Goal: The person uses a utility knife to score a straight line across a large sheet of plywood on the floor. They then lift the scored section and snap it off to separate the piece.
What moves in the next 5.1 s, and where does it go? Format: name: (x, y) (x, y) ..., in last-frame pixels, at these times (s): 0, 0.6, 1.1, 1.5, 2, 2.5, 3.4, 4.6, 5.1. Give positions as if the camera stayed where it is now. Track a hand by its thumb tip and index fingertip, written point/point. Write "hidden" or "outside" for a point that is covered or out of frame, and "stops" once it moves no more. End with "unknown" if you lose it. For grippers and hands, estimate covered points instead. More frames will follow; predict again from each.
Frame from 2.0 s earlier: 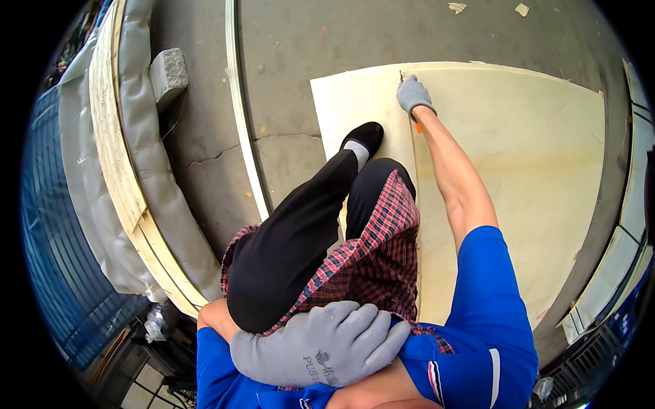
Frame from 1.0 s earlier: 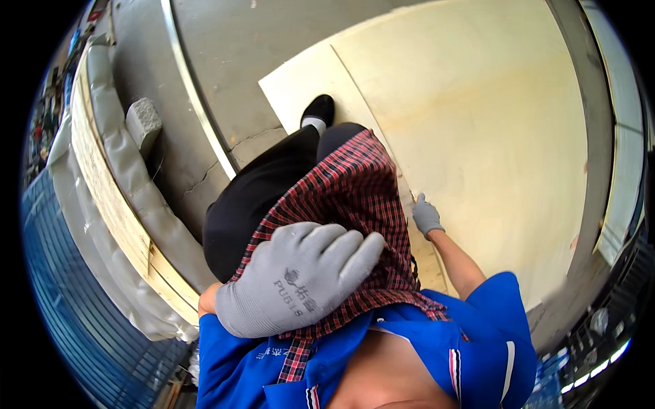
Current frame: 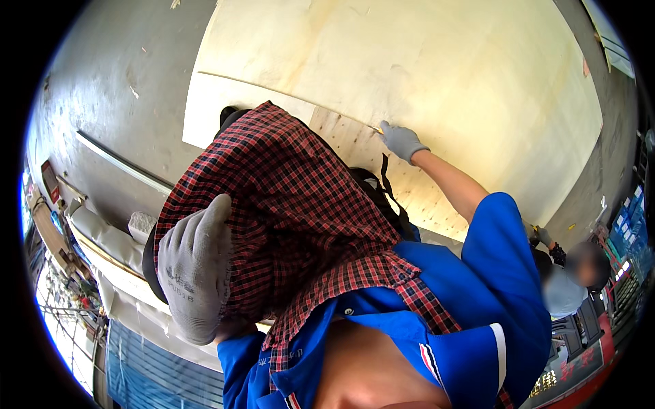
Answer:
orange utility knife: (394, 140) (449, 178) (474, 209) (449, 172) (380, 104) (247, 58) (265, 65) (222, 44) outside
left hand: (225, 224)/(226, 198) (191, 198)/(193, 173) (190, 198)/(193, 171) (206, 193)/(209, 168) (245, 256)/(239, 221) (246, 307)/(222, 274) (239, 306)/(223, 270) (229, 152)/(223, 139) (197, 225)/(193, 204)
right hand: (383, 136)/(388, 132) (441, 171)/(445, 166) (470, 199)/(474, 195) (446, 170)/(446, 161) (366, 103)/(372, 97) (223, 59)/(233, 55) (251, 64)/(258, 58) (217, 57)/(226, 41) outside

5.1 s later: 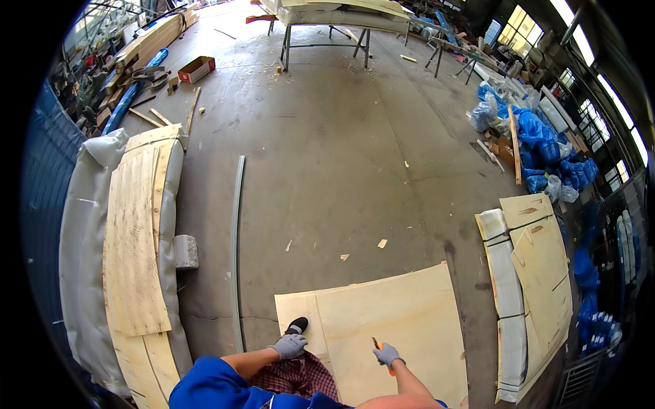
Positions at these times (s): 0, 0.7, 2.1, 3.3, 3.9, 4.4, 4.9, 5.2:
orange utility knife: (382, 353) hidden (463, 360) (374, 294) (376, 259) (340, 251) (320, 265) (317, 263)
left hand: (303, 351)/(303, 345) (308, 286)/(304, 287) (523, 316)/(521, 313) (441, 342)/(436, 342) (435, 329)/(433, 329) (378, 335)/(378, 336) (340, 358)/(341, 359) (329, 372)/(331, 372)
right hand: (373, 352)/(376, 353) (335, 408)/(331, 406) (465, 357)/(459, 357) (380, 304)/(378, 301) (384, 268)/(382, 265) (342, 264)/(340, 261) (322, 270)/(315, 265) (288, 289)/(285, 283)

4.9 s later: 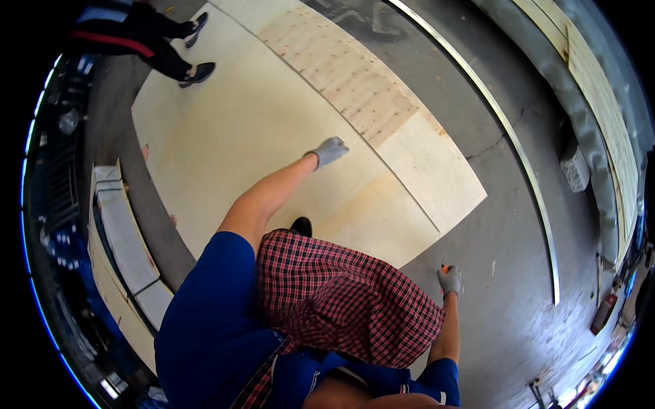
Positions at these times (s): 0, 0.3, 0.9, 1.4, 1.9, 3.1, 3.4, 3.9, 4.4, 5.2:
knotty plywood strip: (338, 70) (338, 70) (346, 74) (343, 89) (334, 131) (335, 146) (337, 150) (338, 151) (330, 142) (325, 138)
left hand: (348, 151)/(344, 149) (349, 119)/(346, 120) (361, 139)/(369, 122) (359, 108)/(371, 124) (316, 133)/(325, 131) (349, 170)/(347, 153) (361, 184)/(368, 162) (360, 185)/(368, 163) (356, 188)/(369, 166) (257, 237)/(261, 219)
right hand: (444, 269)/(453, 268) (470, 214)/(473, 218) (457, 175)/(471, 172) (457, 198)/(466, 199) (409, 247)/(412, 241) (386, 248)/(392, 243) (385, 249)/(391, 243) (385, 249)/(391, 242) (388, 243)/(395, 235) (398, 310)/(400, 309)

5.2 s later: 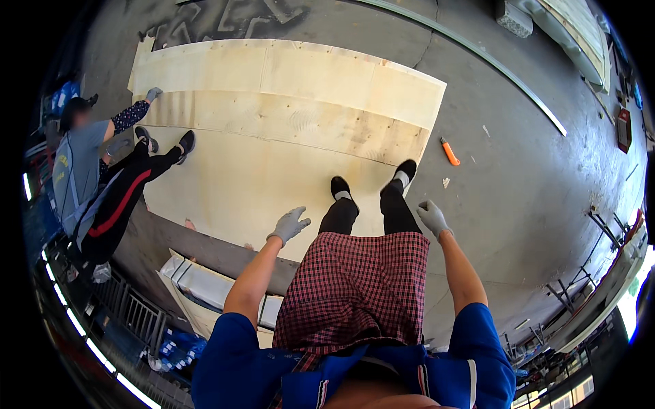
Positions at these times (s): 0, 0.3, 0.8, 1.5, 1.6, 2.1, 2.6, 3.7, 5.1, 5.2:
pale plywood strip: (297, 72) (297, 72) (297, 72) (314, 84) (315, 85) (314, 84) (291, 78) (298, 74) (327, 77) (326, 77)
left hand: (309, 219)/(303, 207) (302, 227)/(294, 216) (344, 116)/(338, 105) (372, 74)/(370, 56) (372, 73)/(368, 57) (375, 65)/(367, 56) (379, 76)/(376, 68) (379, 85)/(374, 69) (374, 138)/(383, 118) (369, 159)/(385, 140)
right hand: (419, 207)/(421, 205) (404, 174)/(405, 173) (429, 132)/(431, 131) (427, 91)/(430, 81) (425, 91)/(430, 81) (422, 91)/(427, 82) (424, 91)/(430, 83) (427, 92)/(431, 81) (425, 84)/(430, 72) (425, 84)/(429, 72)

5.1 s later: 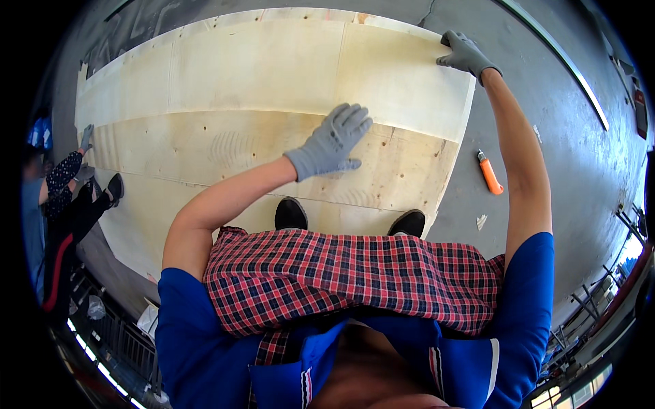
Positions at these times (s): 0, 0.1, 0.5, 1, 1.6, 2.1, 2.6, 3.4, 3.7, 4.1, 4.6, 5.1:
left hand: (360, 164)/(371, 124) (355, 201)/(379, 166) (351, 210)/(376, 177) (352, 209)/(375, 175) (355, 207)/(376, 175) (354, 208)/(376, 176) (354, 208)/(376, 176) (354, 208)/(377, 175) (358, 206)/(376, 173) (350, 168)/(353, 139) (344, 169)/(352, 139) (346, 167)/(350, 143)
right hand: (440, 59)/(444, 41) (439, 59)/(443, 41) (462, 80)/(470, 70) (448, 157)/(455, 160) (448, 155)/(455, 160) (450, 154)/(455, 159) (450, 155)/(454, 159) (449, 153)/(454, 159) (450, 153)/(455, 159) (453, 153)/(461, 157) (459, 62)/(473, 58) (502, 212)/(511, 201)

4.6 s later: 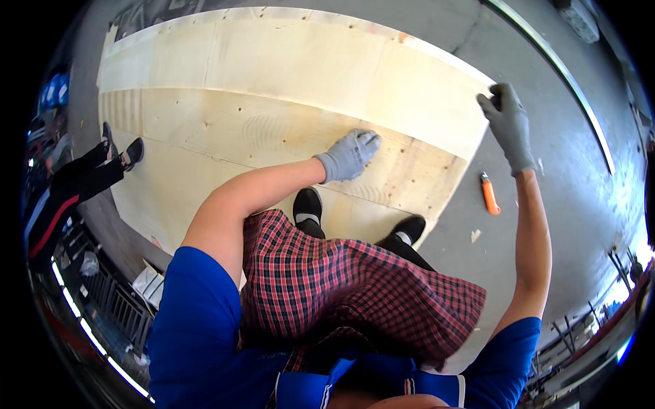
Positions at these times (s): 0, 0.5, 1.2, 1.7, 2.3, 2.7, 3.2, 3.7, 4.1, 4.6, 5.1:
pale plywood strip: (292, 59) (292, 59) (292, 59) (296, 79) (294, 82) (297, 80) (277, 84) (265, 74) (276, 78) (269, 73) (270, 71)
left hand: (363, 168)/(374, 142) (364, 166)/(371, 145) (379, 69)/(378, 50) (379, 60)/(379, 47) (380, 61)/(380, 50) (394, 71)/(380, 59) (353, 59)/(339, 47) (350, 63)/(337, 55) (352, 59)/(342, 52) (349, 58)/(342, 51) (332, 53)/(325, 46)
right hand: (481, 98)/(493, 96) (490, 229)/(500, 223) (472, 101)/(474, 88) (463, 96)/(469, 83) (462, 95)/(466, 82) (459, 104)/(466, 92) (462, 111)/(472, 101) (417, 98)/(427, 90) (447, 100)/(452, 90) (458, 106)/(463, 99) (468, 123)/(477, 115)

